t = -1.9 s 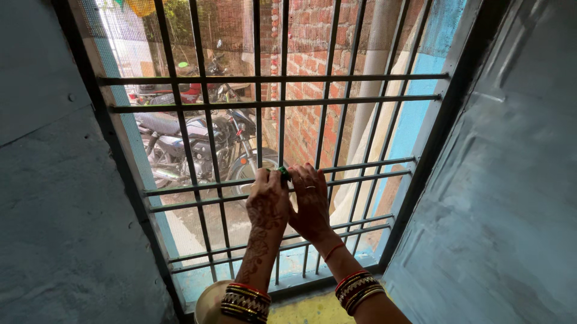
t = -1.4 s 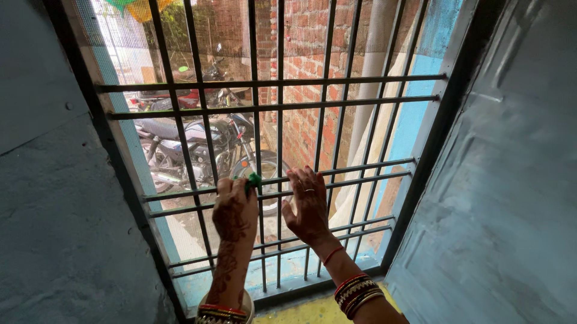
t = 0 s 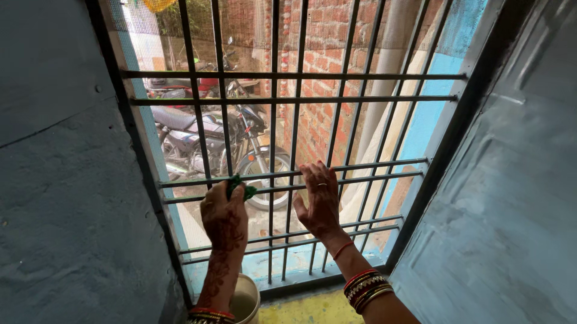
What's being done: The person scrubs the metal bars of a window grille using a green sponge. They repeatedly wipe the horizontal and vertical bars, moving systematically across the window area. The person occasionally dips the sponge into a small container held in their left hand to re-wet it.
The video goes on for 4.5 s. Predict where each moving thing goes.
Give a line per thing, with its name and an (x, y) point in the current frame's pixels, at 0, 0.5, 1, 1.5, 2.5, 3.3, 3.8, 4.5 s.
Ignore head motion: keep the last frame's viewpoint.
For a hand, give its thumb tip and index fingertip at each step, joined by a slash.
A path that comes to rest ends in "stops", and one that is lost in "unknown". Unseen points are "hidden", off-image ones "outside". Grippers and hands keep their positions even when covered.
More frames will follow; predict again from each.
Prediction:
green sponge: (240, 186) (282, 178) (280, 184) (285, 180) (287, 181) (271, 183) (277, 183) (256, 183)
left hand: (240, 193)/(239, 187) (291, 191)/(286, 179) (278, 187)/(275, 183) (292, 194)/(289, 182) (286, 192)/(292, 174) (272, 195)/(275, 183) (280, 189)/(280, 183) (260, 190)/(260, 183)

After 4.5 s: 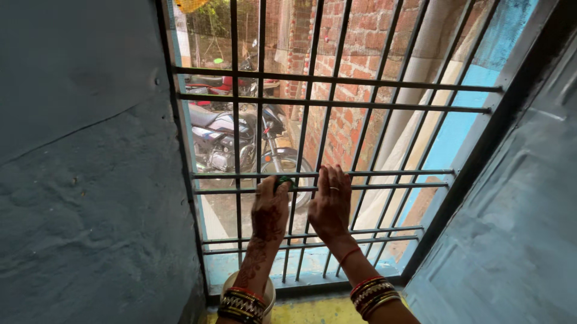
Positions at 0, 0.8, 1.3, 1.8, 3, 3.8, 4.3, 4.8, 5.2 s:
green sponge: (283, 181) (256, 181) (239, 179) (277, 179) (278, 180) (308, 186) (339, 182) (353, 182) (326, 185)
left hand: (287, 188)/(287, 181) (259, 190)/(259, 183) (248, 188)/(245, 181) (277, 185)/(280, 181) (281, 187)/(280, 181) (306, 187)/(305, 182) (302, 195)/(299, 183) (299, 198)/(300, 182) (299, 199)/(302, 182)
right hand: (321, 196)/(324, 166) (322, 197)/(323, 165) (321, 198)/(325, 165) (324, 198)/(324, 167) (324, 199)/(328, 166) (308, 199)/(312, 179) (339, 186)/(339, 179) (353, 191)/(350, 179) (327, 196)/(320, 182)

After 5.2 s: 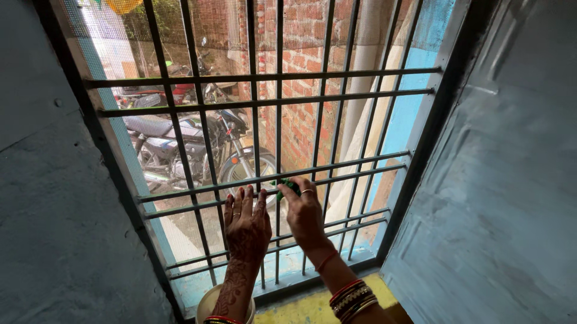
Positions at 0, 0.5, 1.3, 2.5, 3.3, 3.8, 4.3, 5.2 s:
green sponge: (288, 187) (309, 179) (336, 176) (338, 176) (319, 184) (326, 169) (341, 176) (352, 175)
left hand: (261, 206)/(262, 188) (287, 215)/(285, 198) (293, 200)/(290, 186) (291, 199)/(290, 187) (291, 200)/(290, 186) (290, 197)/(290, 184) (289, 189)/(288, 184) (303, 200)/(297, 186)
right hand: (290, 198)/(281, 185) (314, 184)/(310, 174) (337, 179)/(334, 173) (328, 175)/(340, 172) (318, 184)/(316, 180) (330, 170)/(326, 163) (342, 174)/(342, 170) (348, 181)/(346, 173)

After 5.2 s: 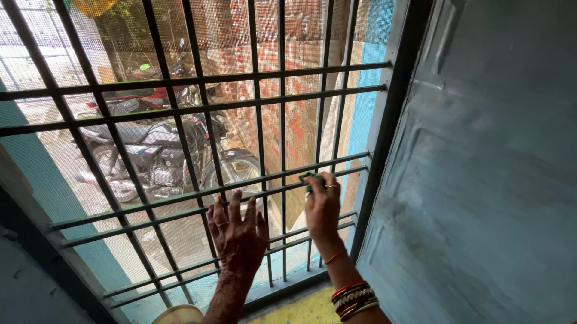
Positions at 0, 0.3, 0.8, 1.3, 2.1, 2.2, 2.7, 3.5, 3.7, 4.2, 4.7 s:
green sponge: (311, 181) (296, 188) (319, 183) (339, 165) (327, 168) (303, 177) (328, 177) (336, 170) (326, 171) (339, 156) (346, 164)
left hand: (256, 212)/(249, 198) (278, 214)/(274, 197) (292, 201)/(295, 184) (294, 199)/(296, 184) (295, 199)/(294, 188) (294, 200)/(294, 191) (294, 201)/(294, 197) (294, 200)/(293, 198) (294, 201)/(293, 197) stops
right hand: (307, 187)/(304, 179) (295, 190)/(297, 186) (319, 184)/(319, 179) (344, 170)/(341, 163) (327, 170)/(326, 162) (305, 182)/(304, 177) (326, 172)/(331, 168) (340, 180)/(338, 172) (332, 181)/(328, 172) (339, 171)/(337, 154) (349, 169)/(354, 155)

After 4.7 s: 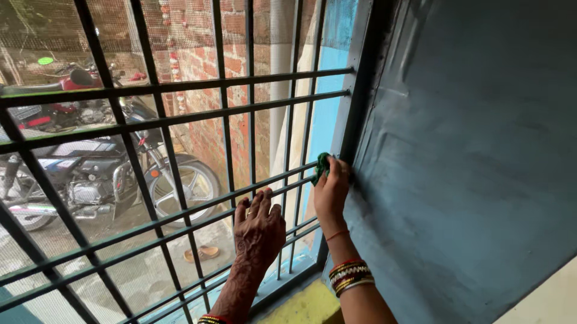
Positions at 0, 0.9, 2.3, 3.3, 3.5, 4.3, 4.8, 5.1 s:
green sponge: (321, 167) (311, 176) (298, 180) (288, 184) (289, 189) (284, 183) (289, 167) (273, 179)
left hand: (276, 215)/(273, 211) (277, 214)/(274, 210) (279, 217)/(276, 211) (256, 226)/(255, 218) (255, 226)/(254, 218) (255, 225)/(255, 215) (241, 209)/(240, 198) (251, 206)/(248, 196)
right hand: (324, 171)/(328, 157) (307, 178)/(311, 179) (303, 184)/(298, 181) (292, 192)/(289, 187) (291, 193)/(289, 188) (288, 184)/(289, 179) (292, 176)/(288, 174) (280, 191)/(275, 180)

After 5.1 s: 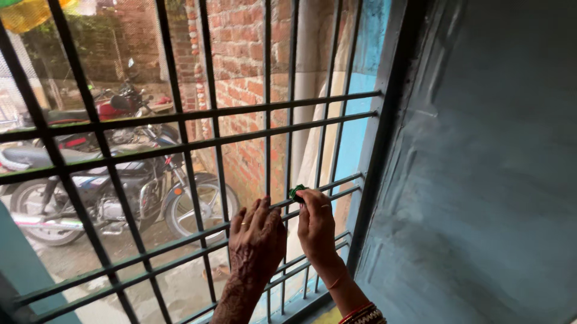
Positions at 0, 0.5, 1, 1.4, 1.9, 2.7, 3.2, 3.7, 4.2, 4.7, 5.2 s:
green sponge: (298, 193) (314, 163) (313, 153) (317, 174) (328, 160) (333, 135) (333, 137) (331, 170) (315, 135) (313, 162) (315, 143)
left hand: (277, 218)/(275, 208) (291, 202)/(291, 196) (286, 198)/(288, 189) (285, 197)/(286, 189) stops
right hand: (304, 205)/(300, 194) (315, 168)/(316, 164) (312, 156)/(315, 151) (319, 178)/(320, 172) (326, 164)/(329, 158) (333, 130)/(335, 128) (325, 135)/(332, 141) (326, 170)/(329, 169) (312, 135)/(313, 139) (308, 166)/(313, 171) (307, 140)/(315, 150)

